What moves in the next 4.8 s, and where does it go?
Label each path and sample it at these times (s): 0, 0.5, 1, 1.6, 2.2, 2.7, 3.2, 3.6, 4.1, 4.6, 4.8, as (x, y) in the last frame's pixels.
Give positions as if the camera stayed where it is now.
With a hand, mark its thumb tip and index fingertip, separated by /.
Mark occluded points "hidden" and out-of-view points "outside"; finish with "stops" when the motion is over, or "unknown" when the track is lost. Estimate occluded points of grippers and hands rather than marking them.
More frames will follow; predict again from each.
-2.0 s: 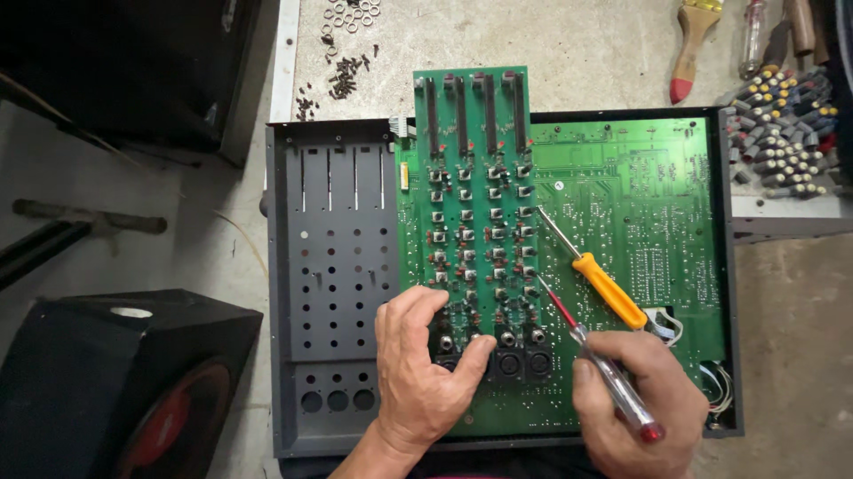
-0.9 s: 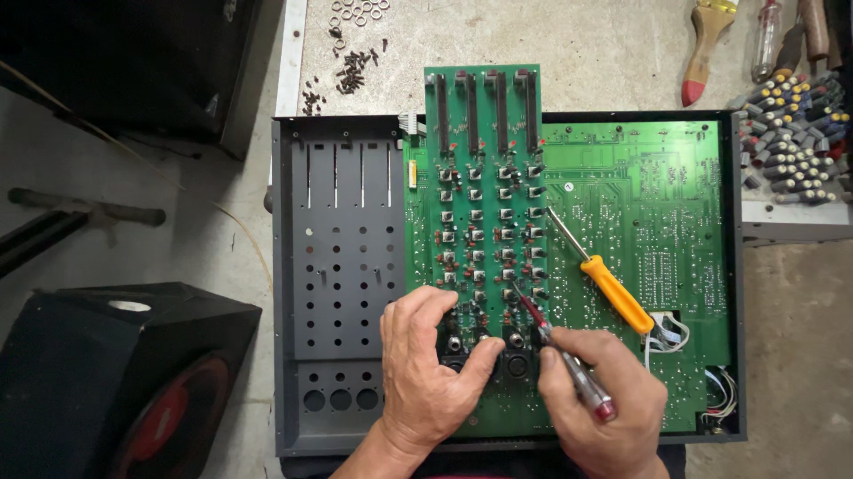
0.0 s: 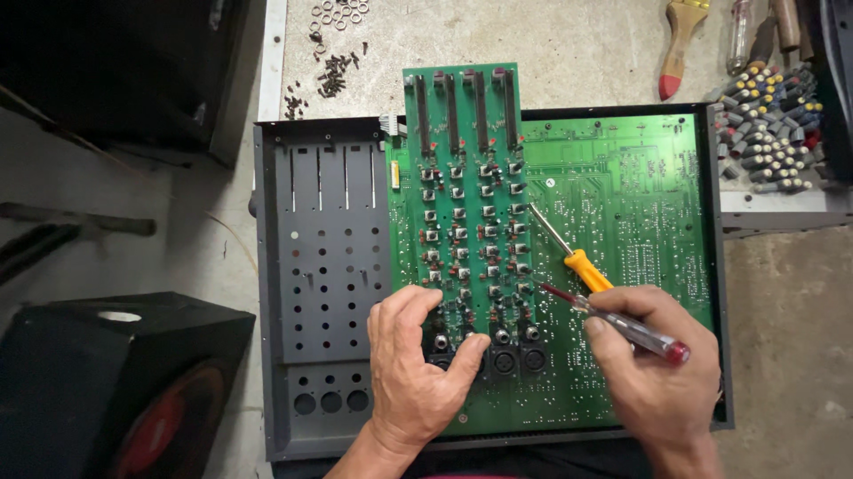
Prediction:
clear tester screwdriver with red cap: (610, 318) (597, 309) (591, 282) (600, 312) (598, 325) (590, 314) (629, 311) (629, 331) (565, 340) (566, 333) (567, 327)
right hand: (595, 322)/(599, 306) (589, 315)/(588, 294) (584, 290)/(580, 269) (591, 317)/(589, 297) (590, 329)/(591, 308) (582, 320)/(579, 303) (614, 312)/(611, 292) (614, 324)/(624, 302) (549, 340)/(560, 318) (553, 329)/(560, 309) (553, 324)/(558, 304)

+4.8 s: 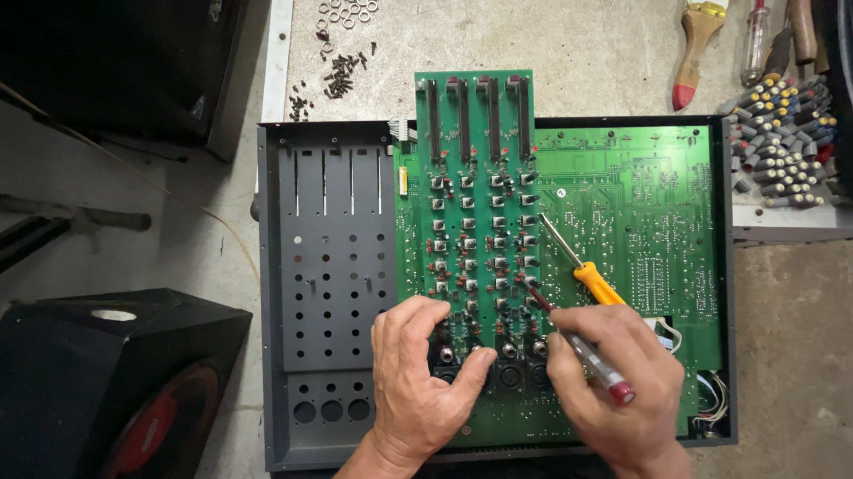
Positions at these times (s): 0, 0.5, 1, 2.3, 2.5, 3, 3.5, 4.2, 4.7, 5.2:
clear tester screwdriver with red cap: (573, 339) (574, 336) (566, 349) (640, 314) (623, 319) (606, 313) (613, 300) (620, 288) (608, 285) (617, 290)
yellow-handled screwdriver: (590, 275) (590, 275) (590, 275) (590, 275) (590, 275) (590, 275) (581, 260) (576, 257) (567, 255) (568, 268)
right hand: (558, 335)/(564, 316) (557, 333)/(565, 313) (551, 342)/(557, 324) (633, 309)/(615, 286) (590, 306)/(591, 284) (567, 302)/(567, 291) (573, 291)/(576, 279) (578, 283)/(576, 274) (567, 281)/(567, 274) (576, 283)/(576, 275)

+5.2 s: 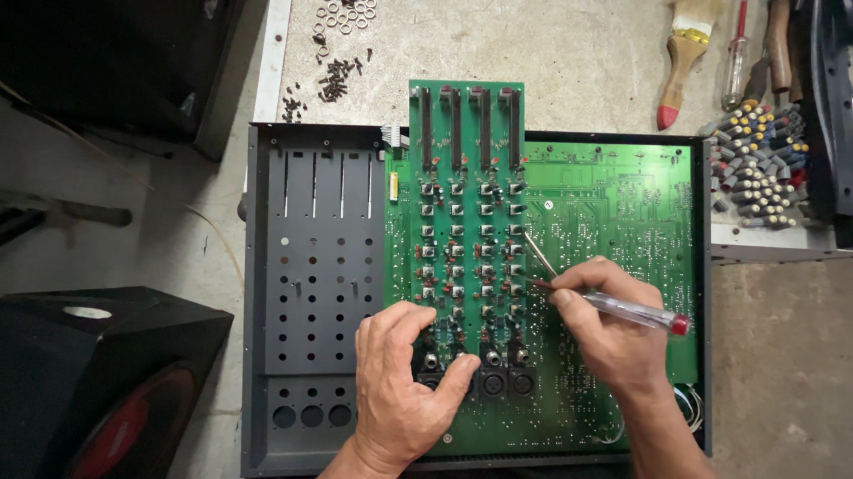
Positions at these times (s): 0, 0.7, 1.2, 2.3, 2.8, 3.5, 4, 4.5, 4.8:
clear tester screwdriver with red cap: (600, 302) (593, 303) (598, 311) (607, 313) (596, 322) (607, 293) (591, 285) (593, 289) (587, 308)
right hand: (561, 294)/(560, 286) (554, 295)/(554, 286) (559, 299)/(558, 289) (569, 302)/(573, 290) (563, 308)/(570, 290) (580, 287)/(583, 279) (567, 278)/(571, 274) (576, 280)/(577, 277) (564, 302)/(573, 290)

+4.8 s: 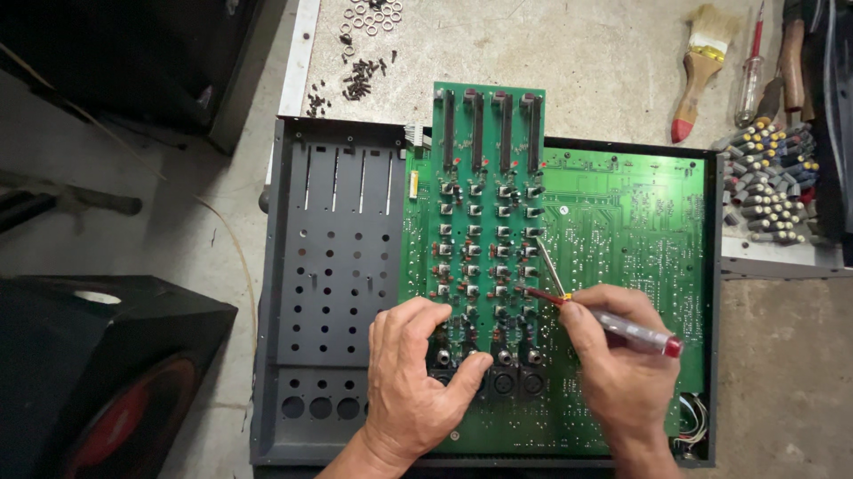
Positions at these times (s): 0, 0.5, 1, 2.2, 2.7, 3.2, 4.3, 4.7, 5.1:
clear tester screwdriver with red cap: (594, 315) (583, 322) (584, 312) (584, 341) (587, 343) (574, 332) (578, 317) (575, 311) (585, 317)
right hand: (572, 308)/(581, 296) (567, 312)/(575, 302) (561, 300)/(564, 297) (568, 345)/(573, 321) (571, 330)/(588, 319) (553, 317)/(570, 308) (557, 302)/(573, 300) (550, 299)/(565, 298) (566, 303)/(576, 301)

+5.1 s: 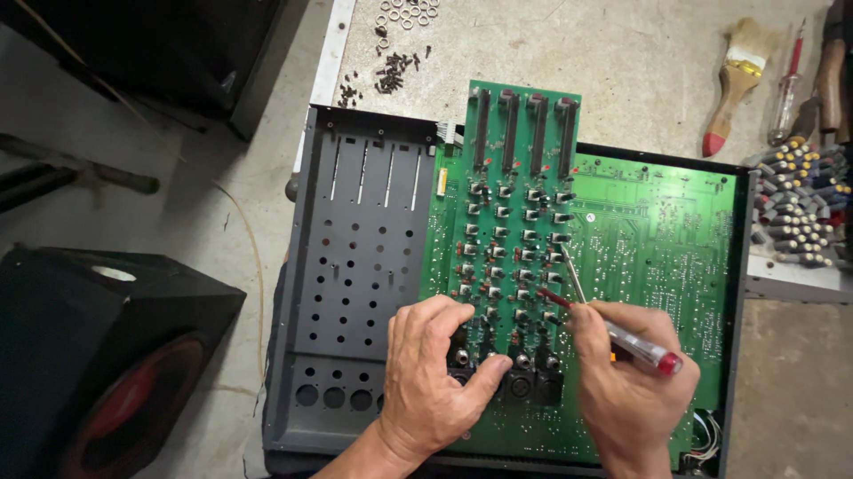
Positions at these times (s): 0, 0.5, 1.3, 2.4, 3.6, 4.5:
clear tester screwdriver with red cap: (601, 326) (597, 311) (608, 349) (550, 363) (532, 364) (532, 368)
right hand: (583, 311)/(593, 309) (572, 294)/(581, 297) (588, 338)/(610, 329) (529, 359)/(552, 340) (513, 358)/(531, 344) (516, 367)/(529, 350)

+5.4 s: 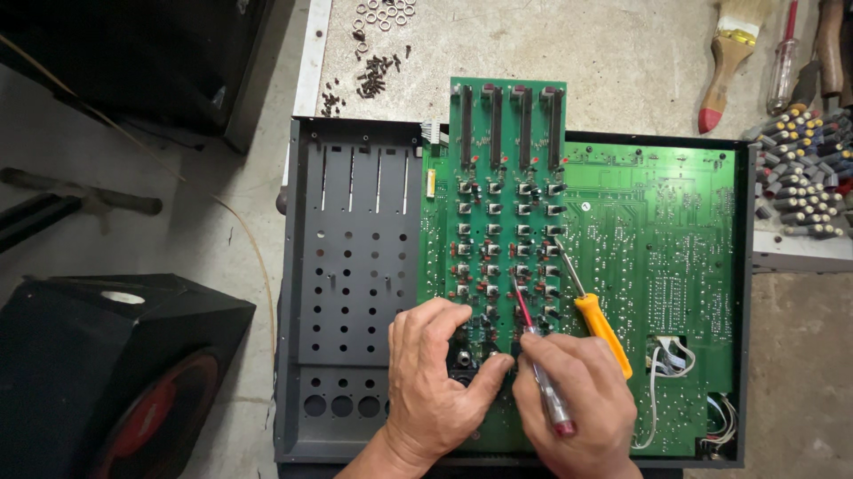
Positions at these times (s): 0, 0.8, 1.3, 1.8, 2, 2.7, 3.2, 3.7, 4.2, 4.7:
clear tester screwdriver with red cap: (538, 355) (535, 355) (536, 348) (548, 341) (547, 340) (590, 359) (584, 324) (585, 313) (580, 314) (574, 316)
right hand: (525, 360)/(533, 337) (522, 360)/(528, 338) (522, 350)/(533, 332) (535, 345)/(547, 324) (534, 343)/(546, 323) (579, 351)/(588, 337) (569, 321)/(574, 300) (570, 310)/(572, 291) (562, 309)/(567, 291) (555, 312)/(563, 294)

